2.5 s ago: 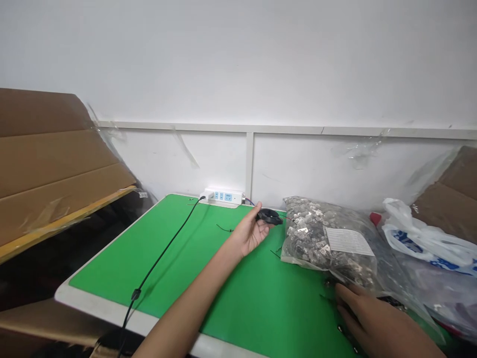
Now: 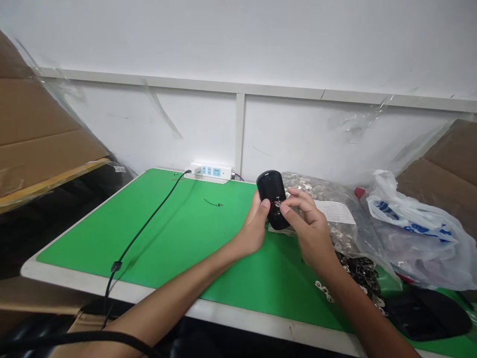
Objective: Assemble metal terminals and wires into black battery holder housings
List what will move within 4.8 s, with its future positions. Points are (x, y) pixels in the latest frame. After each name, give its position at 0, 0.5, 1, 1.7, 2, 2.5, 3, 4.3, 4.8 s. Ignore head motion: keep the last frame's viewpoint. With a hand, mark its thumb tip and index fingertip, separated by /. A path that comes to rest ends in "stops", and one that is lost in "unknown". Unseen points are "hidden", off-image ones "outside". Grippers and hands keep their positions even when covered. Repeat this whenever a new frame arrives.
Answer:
black battery holder housing: (274, 200) (275, 200) (276, 201) (277, 202) (279, 201) (277, 203) (279, 204) stops
left hand: (269, 198)/(275, 185) (273, 203)/(276, 190) (272, 203)/(278, 191) (277, 207)/(280, 194) (277, 204)/(280, 195) (276, 198)/(280, 196) (276, 208)/(280, 198) (278, 204)/(287, 201) (280, 202)/(286, 196)

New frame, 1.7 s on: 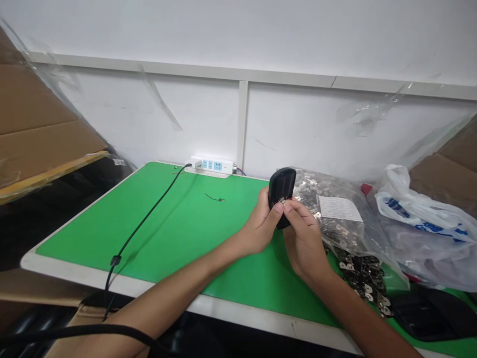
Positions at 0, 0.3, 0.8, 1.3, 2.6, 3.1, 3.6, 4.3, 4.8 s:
left hand: (282, 203)/(284, 189) (281, 199)/(284, 190) (280, 193)/(284, 191) (279, 203)/(284, 193) (281, 200)/(291, 196) (284, 197)/(291, 192) (284, 202)/(290, 194) (283, 206)/(287, 202) (283, 210)/(290, 197)
right hand: (285, 204)/(279, 206) (284, 204)/(280, 207) (289, 202)/(286, 197) (287, 204)/(285, 201) (285, 205)/(289, 206) (282, 208)/(281, 198) (288, 208)/(283, 202) (288, 207)/(284, 209) (286, 208)/(285, 210)

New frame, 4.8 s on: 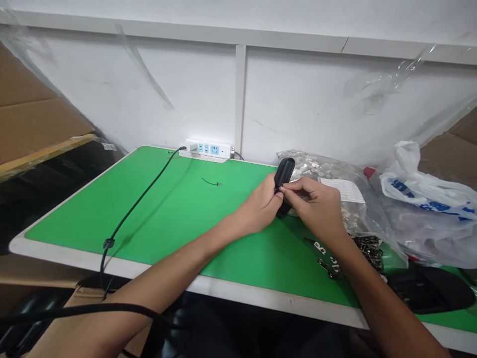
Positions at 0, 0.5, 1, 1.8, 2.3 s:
left hand: (282, 192)/(289, 178) (282, 187)/(289, 179) (283, 179)/(285, 177) (284, 181)/(282, 182) (283, 191)/(286, 174)

